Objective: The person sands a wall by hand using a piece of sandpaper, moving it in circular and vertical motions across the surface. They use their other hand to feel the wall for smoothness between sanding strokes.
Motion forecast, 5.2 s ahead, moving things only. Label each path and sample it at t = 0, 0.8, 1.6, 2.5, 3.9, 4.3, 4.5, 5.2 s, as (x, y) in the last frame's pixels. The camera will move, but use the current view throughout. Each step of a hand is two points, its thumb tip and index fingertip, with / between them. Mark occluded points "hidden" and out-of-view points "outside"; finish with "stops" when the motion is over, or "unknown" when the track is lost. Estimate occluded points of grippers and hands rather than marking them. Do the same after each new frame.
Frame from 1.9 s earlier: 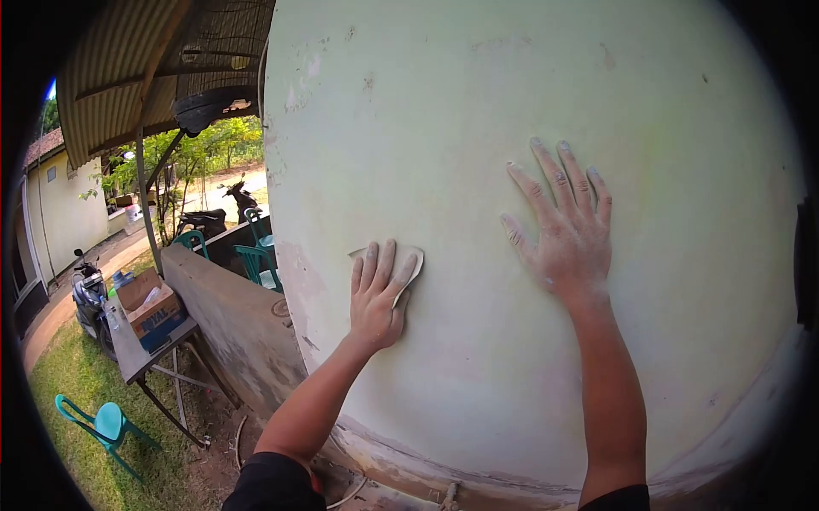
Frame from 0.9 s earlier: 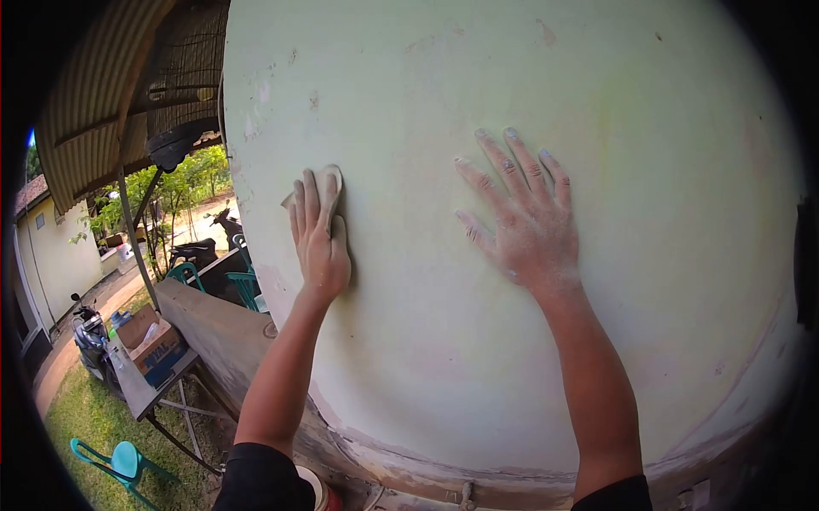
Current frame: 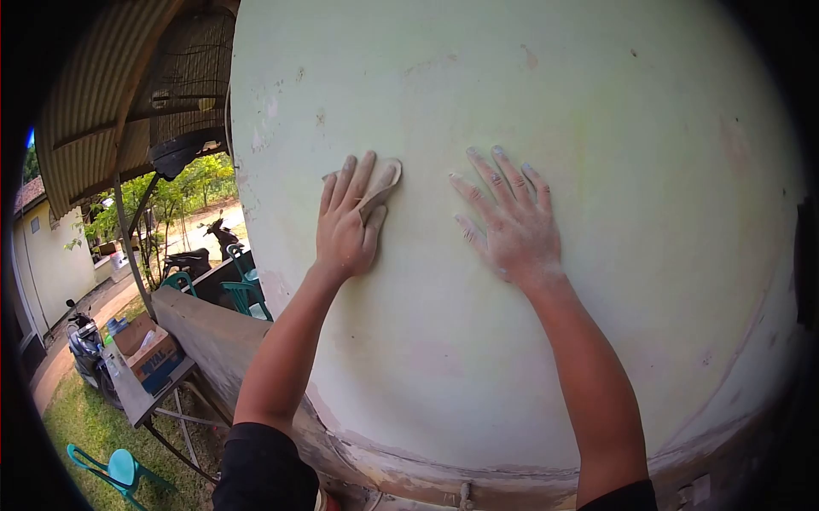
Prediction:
piece of sandpaper: (371, 187) (365, 208) (504, 372) (498, 413) (374, 383) (435, 382) (369, 372) (461, 390)
left hand: (375, 209)/(391, 168) (394, 229)/(382, 184) (488, 388)/(522, 363) (485, 435)/(499, 397) (380, 379)/(359, 374) (445, 379)/(417, 366) (387, 369)/(362, 361) (482, 394)/(460, 373)
right hand: (463, 215)/(455, 176) (499, 268)/(492, 219) (550, 400)/(562, 366) (527, 411)/(527, 399) (548, 369)/(546, 345) (537, 380)/(534, 364) (532, 384)/(530, 369) (524, 381)/(529, 370)

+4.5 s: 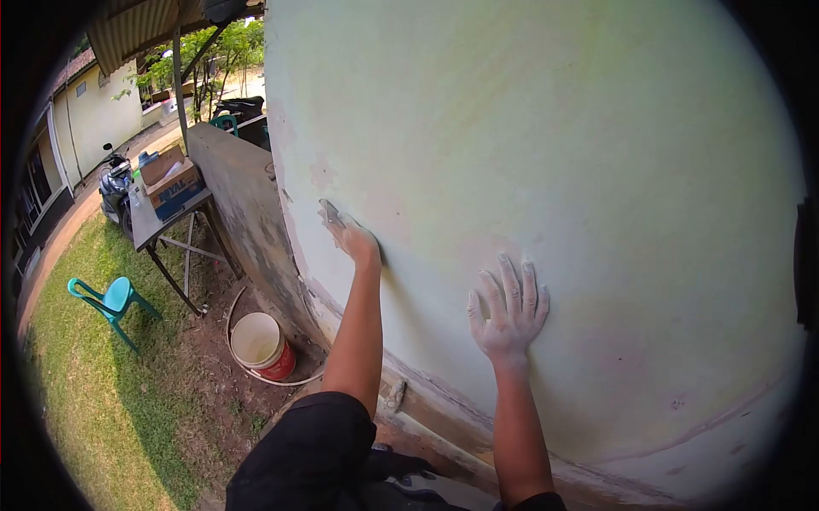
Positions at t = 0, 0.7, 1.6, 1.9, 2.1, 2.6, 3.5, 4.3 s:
piece of sandpaper: (333, 215) (411, 266) (316, 218) (402, 265) (323, 215) (318, 216) (396, 273) (326, 232)
left hand: (349, 215)/(332, 202) (431, 282)/(417, 247) (330, 221)/(315, 209) (413, 276)/(404, 244) (362, 221)/(345, 200) (329, 215)/(329, 205) (411, 281)/(397, 251) (332, 229)/(322, 224)

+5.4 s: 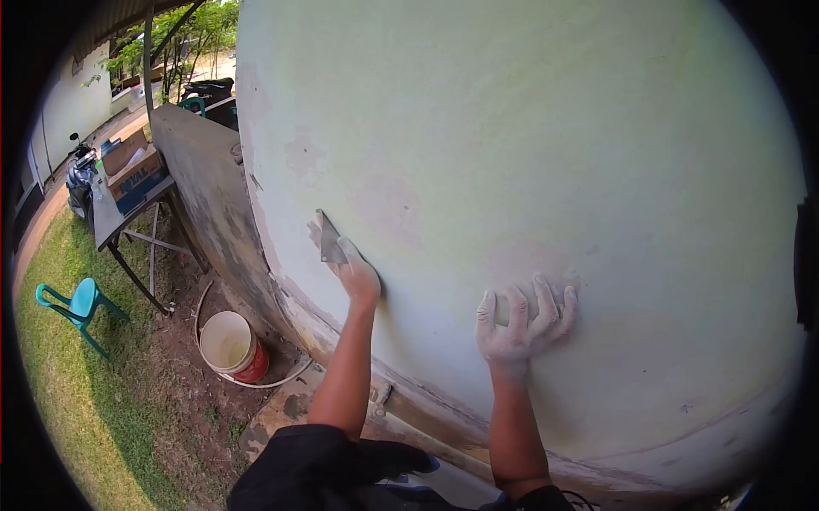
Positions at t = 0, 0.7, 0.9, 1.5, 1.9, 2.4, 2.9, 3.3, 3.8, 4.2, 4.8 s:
piece of sandpaper: (330, 239) (280, 207) (344, 240) (337, 211) (282, 164) (290, 196) (388, 260) (381, 248) (342, 193) (391, 237) (325, 200)
left hand: (344, 235)/(320, 217) (286, 200)/(296, 199) (360, 241)/(332, 215) (356, 212)/(322, 186) (293, 156)/(273, 149) (326, 201)/(311, 188) (403, 257)/(371, 223) (398, 245)/(362, 215) (363, 189)/(327, 167) (413, 236)/(373, 201) (344, 199)/(315, 172)
right hand: (493, 291)/(508, 292) (492, 291)/(507, 293) (492, 290)/(508, 292) (493, 292)/(507, 294) (491, 292)/(509, 294) (491, 295)/(512, 290) (492, 296)/(511, 289) (491, 293)/(510, 288) (492, 291)/(520, 278) (496, 293)/(517, 279) (492, 292)/(517, 284)

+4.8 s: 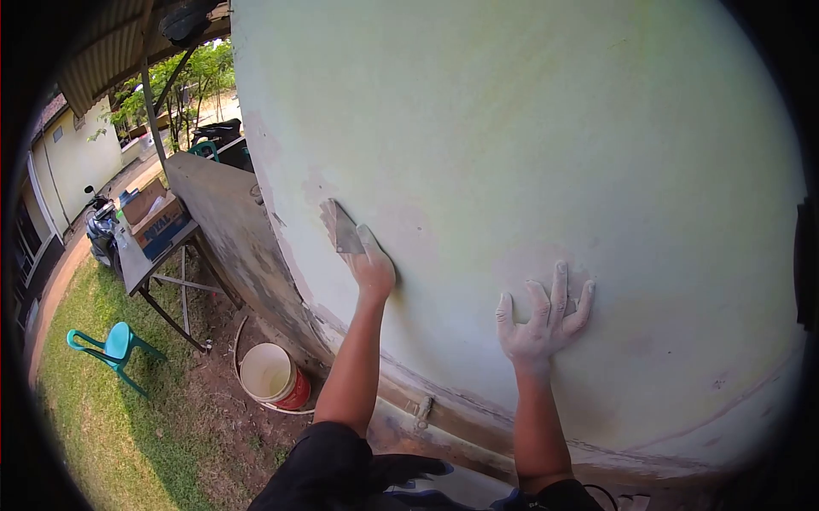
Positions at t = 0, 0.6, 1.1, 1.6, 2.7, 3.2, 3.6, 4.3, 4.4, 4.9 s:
piece of sandpaper: (346, 230) (433, 337) (471, 374) (503, 430) (536, 367) (533, 398) (511, 368) (544, 395) (525, 355) (553, 380)
left hand: (362, 227)/(332, 205) (448, 347)/(434, 317) (465, 366)/(469, 354) (490, 428)/(501, 407) (416, 261)/(442, 267) (436, 279)/(457, 283) (437, 275)/(450, 277) (435, 276)/(469, 288) (439, 274)/(472, 285) (442, 272)/(481, 283)
right hand: (509, 295)/(531, 284) (510, 299)/(537, 283) (502, 384)/(518, 368) (502, 459)/(518, 437) (532, 349)/(560, 361) (535, 386)/(550, 393) (495, 354)/(524, 358) (548, 386)/(559, 390) (505, 334)/(537, 344) (549, 369)/(570, 378)

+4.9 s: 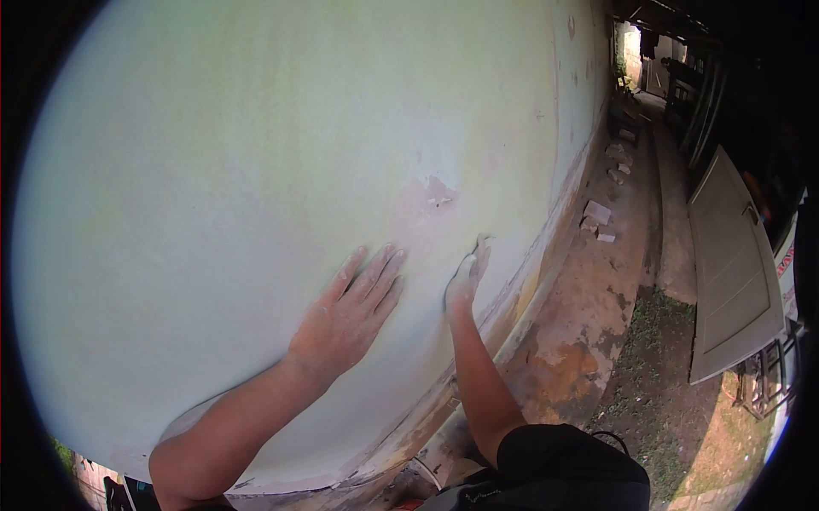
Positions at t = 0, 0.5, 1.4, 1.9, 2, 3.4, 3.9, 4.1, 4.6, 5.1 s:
piece of sandpaper: (481, 253) (481, 254) (464, 290) (456, 285) (480, 262) (415, 315) (368, 311) (467, 261) (435, 261) (365, 293)
left hand: (369, 315)/(396, 278) (372, 323)/(393, 289) (343, 348)/(361, 313) (296, 374)/(279, 346) (296, 374)/(279, 346) (302, 386)/(286, 358) (301, 413)/(282, 374) (261, 420)/(238, 385) (263, 411)/(253, 389) (270, 406)/(266, 391)
right hand: (473, 253)/(484, 238) (472, 255)/(480, 236) (451, 295)/(459, 275) (438, 301)/(444, 275) (475, 261)/(480, 246) (393, 341)/(396, 309) (346, 355)/(338, 317) (454, 264)/(465, 242) (419, 277)/(431, 244) (346, 330)/(344, 293)

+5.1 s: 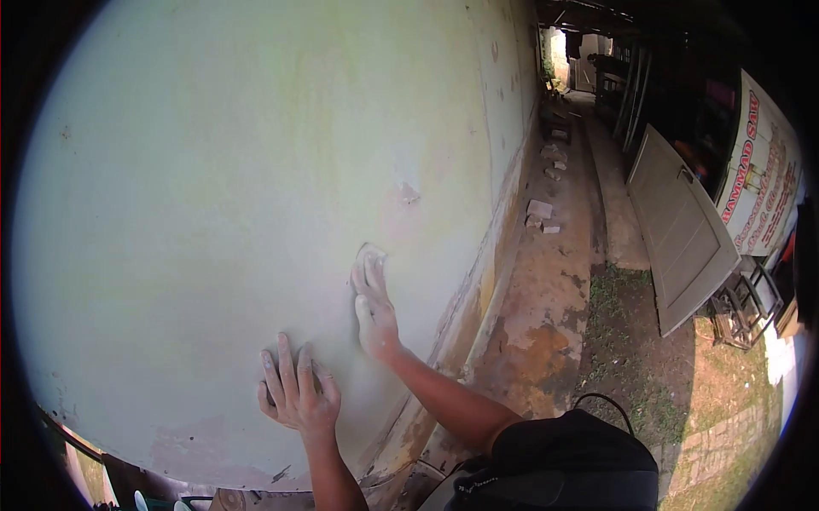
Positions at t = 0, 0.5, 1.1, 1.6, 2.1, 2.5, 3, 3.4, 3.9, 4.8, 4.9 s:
piece of sandpaper: (370, 266) (377, 269) (375, 265) (372, 272) (377, 262) (378, 282) (377, 280) (378, 210) (379, 203) (386, 173) (387, 177)
left hand: (308, 365)/(306, 348) (307, 366)/(306, 353) (323, 349)/(290, 313) unknown
right hand: (359, 295)/(354, 269) (362, 299)/(359, 271) (370, 283)/(364, 260) (364, 293)/(359, 270) (371, 285)/(365, 265) (373, 304)/(364, 286) (373, 303)/(361, 285) (369, 241)/(361, 218) (369, 231)/(364, 208) (377, 203)/(371, 183) (377, 202)/(372, 182)

